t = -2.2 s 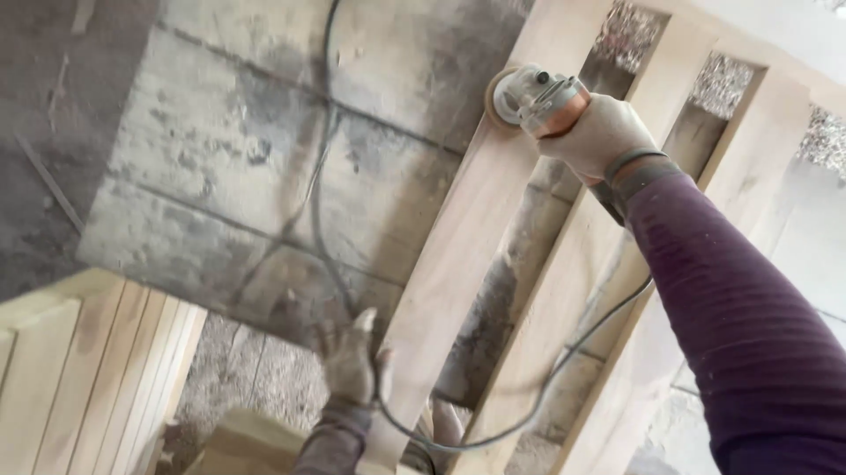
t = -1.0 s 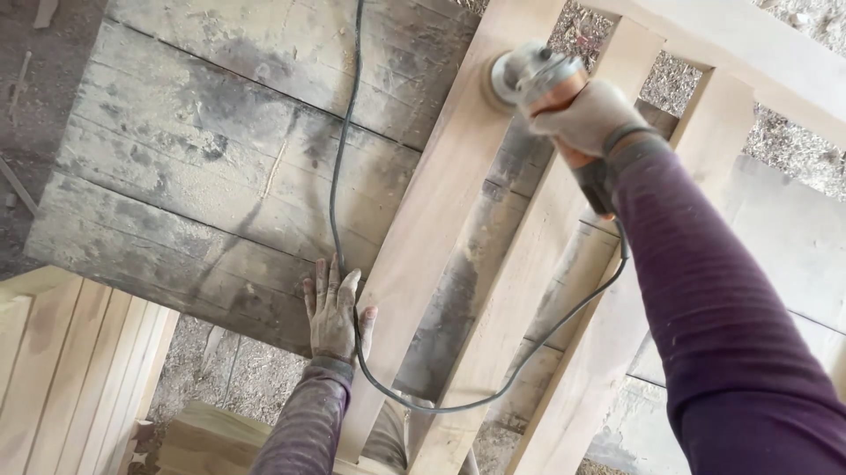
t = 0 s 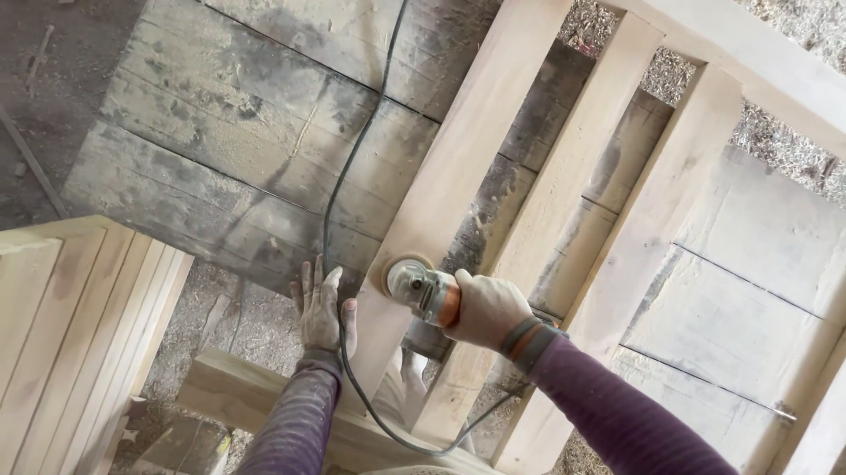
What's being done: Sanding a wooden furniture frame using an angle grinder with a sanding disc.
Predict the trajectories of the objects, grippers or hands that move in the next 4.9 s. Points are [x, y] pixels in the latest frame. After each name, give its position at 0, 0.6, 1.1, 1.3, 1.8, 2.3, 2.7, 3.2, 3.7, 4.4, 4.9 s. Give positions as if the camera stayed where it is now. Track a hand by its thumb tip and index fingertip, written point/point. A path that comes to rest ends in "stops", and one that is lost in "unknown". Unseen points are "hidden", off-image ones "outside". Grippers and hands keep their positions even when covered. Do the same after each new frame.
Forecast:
orange and silver angle grinder: [439, 298] [536, 154] [571, 25] [577, 20] [520, 129] [451, 246] [553, 79] [564, 21] [497, 77] [580, 32] [545, 70]
right hand: [445, 312]/[456, 289] [520, 184]/[533, 162] [548, 59]/[578, 37] [553, 37]/[569, 21] [514, 167]/[513, 145] [458, 261]/[469, 243] [541, 116]/[551, 94] [537, 30]/[554, 14] [492, 114]/[495, 95] [565, 66]/[585, 38] [528, 107]/[539, 86]

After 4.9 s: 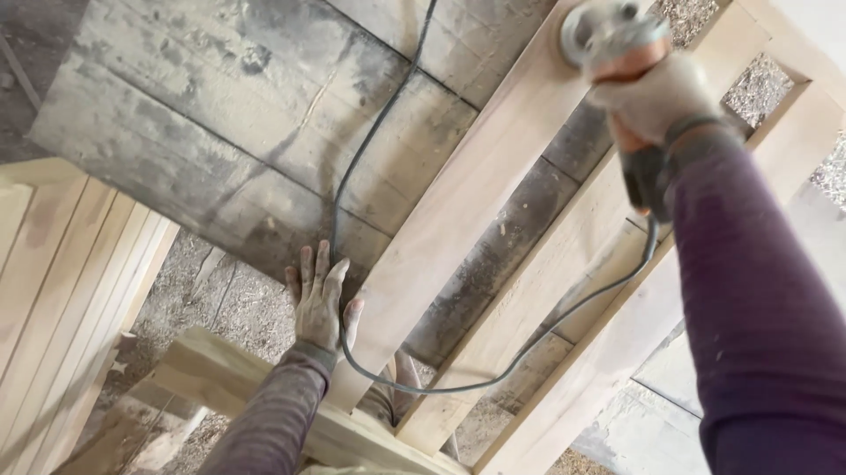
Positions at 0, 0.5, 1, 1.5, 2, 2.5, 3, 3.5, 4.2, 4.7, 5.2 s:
orange and silver angle grinder: [627, 55] [448, 286] [431, 322] [574, 438] [432, 469] outside [526, 409] [605, 321] [482, 448] [566, 332] [538, 328]
black power cord: [342, 330] [312, 358] [258, 452] outside outside outside [356, 432] [366, 404] [350, 449] [355, 439] [355, 436]
left hand: [361, 294]/[344, 258] [318, 324]/[324, 278] [263, 431]/[270, 371] [160, 456]/[238, 389] [292, 454]/[315, 381] [308, 460]/[321, 383] [377, 410]/[358, 354] [380, 400]/[363, 354] [375, 421]/[361, 378] stops
right hand: [596, 99]/[613, 74] [442, 305]/[464, 293] [416, 343]/[454, 324] [552, 465]/[559, 425] outside/[445, 460] outside [520, 435]/[529, 402] [579, 340]/[586, 321] [478, 469]/[487, 443] [544, 359]/[559, 330] [523, 366]/[534, 338]

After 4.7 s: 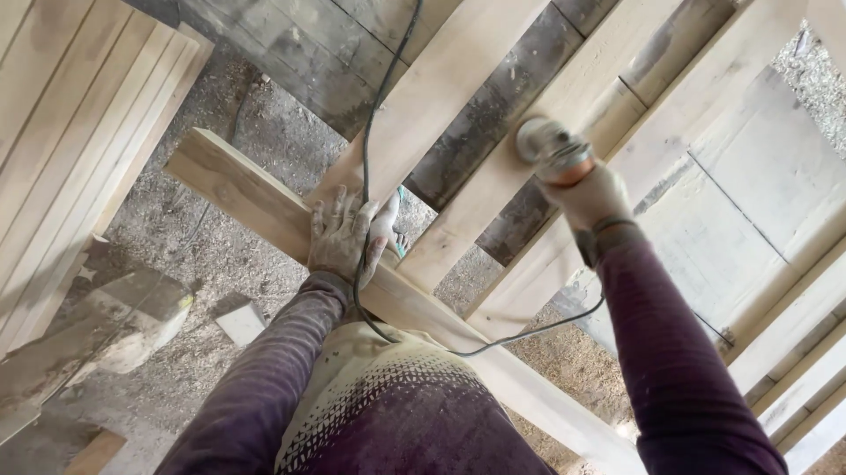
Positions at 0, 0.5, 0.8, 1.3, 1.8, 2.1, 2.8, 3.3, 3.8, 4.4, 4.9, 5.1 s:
orange and silver angle grinder: [564, 161] [541, 154] [576, 130] [480, 229] [539, 182] [597, 128] [488, 253] [565, 193] [446, 274] [487, 255] [488, 276] [531, 225]
right hand: [543, 186]/[557, 166] [524, 187]/[534, 170] [552, 157]/[570, 149] [479, 253]/[491, 236] [527, 204]/[536, 185] [575, 158]/[589, 138] [480, 272]/[488, 256] [544, 218]/[558, 206] [447, 287]/[465, 272] [478, 278]/[492, 261] [482, 289]/[496, 273] [518, 245]/[526, 226]

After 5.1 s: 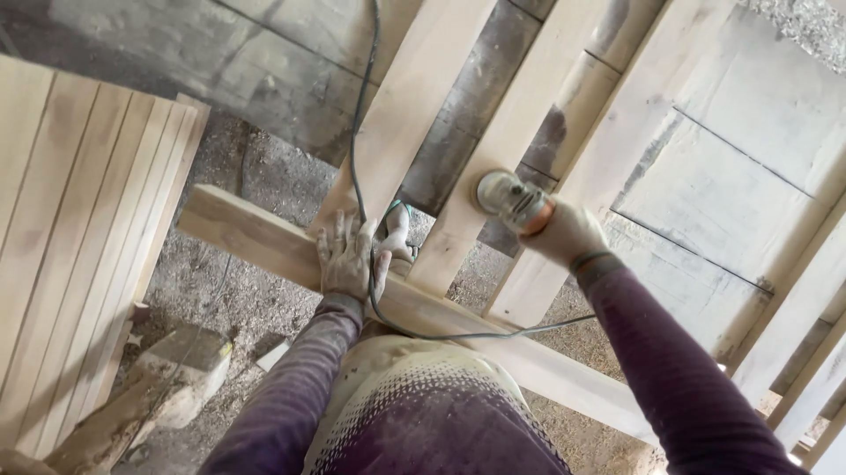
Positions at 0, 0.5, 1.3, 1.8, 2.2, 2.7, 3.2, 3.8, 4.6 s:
orange and silver angle grinder: [527, 211] [569, 107] outside outside [568, 58] [599, 45] outside outside outside
black power cord: [371, 270] [462, 243] [464, 224] stops
left hand: [388, 251]/[372, 218] [484, 213]/[465, 181] [481, 213]/[460, 175] [477, 209]/[462, 175] [474, 203]/[449, 170] stops
right hand: [518, 233]/[524, 213] [556, 126]/[569, 111] outside outside [571, 86]/[562, 74] [591, 67]/[592, 48] outside outside outside

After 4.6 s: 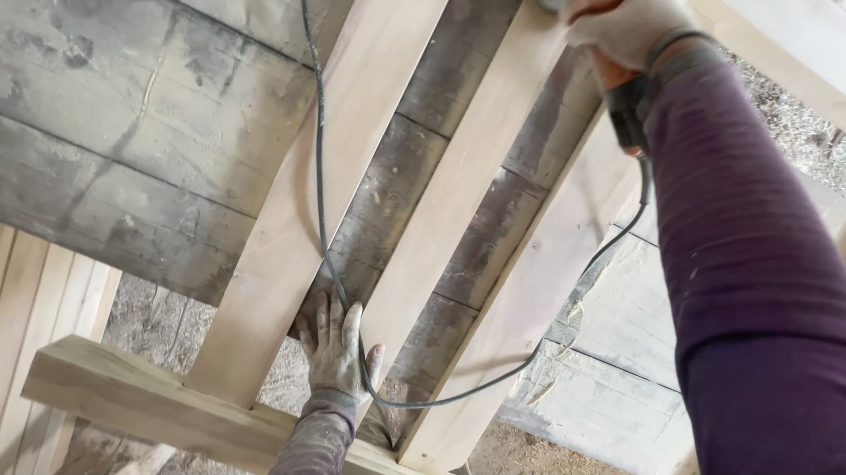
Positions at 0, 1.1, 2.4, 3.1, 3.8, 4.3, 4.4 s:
orange and silver angle grinder: [605, 40] [506, 231] [508, 187] [542, 148] [623, 58] [518, 123] [492, 156]
right hand: [571, 41]/[589, 25] [498, 262]/[498, 239] [511, 224]/[513, 208] [534, 179]/[548, 160] [559, 44]/[563, 26] [510, 172]/[518, 142] [488, 204]/[492, 175]

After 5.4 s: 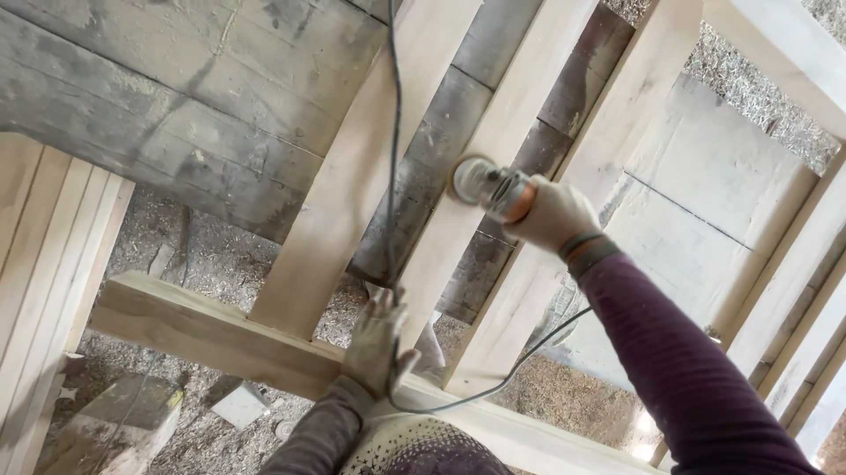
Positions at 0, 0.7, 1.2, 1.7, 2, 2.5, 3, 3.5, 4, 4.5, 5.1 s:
orange and silver angle grinder: [509, 197] [560, 87] [462, 283] [580, 395] [521, 403] [507, 408] [547, 395] [594, 301] [618, 213] [536, 328] [564, 320]
black power cord: [394, 356] [400, 351] [330, 415] outside [416, 446] [417, 432] [416, 431] [411, 420] stops
left hand: [414, 343]/[400, 299] [424, 348]/[410, 299] [319, 396]/[346, 335] outside/[384, 442] [413, 416]/[389, 381] [413, 397]/[382, 372] [415, 400]/[382, 371] [408, 391]/[375, 359] [422, 397]/[384, 368] stops
right hand: [501, 218]/[516, 204] [537, 122]/[554, 110] [461, 305]/[470, 286] [574, 427]/[578, 392] [520, 422]/[534, 396] [512, 429]/[522, 404] [550, 416]/[550, 384] [588, 326]/[592, 298] [605, 242]/[612, 222] [539, 348]/[542, 336] [572, 338]/[577, 319]

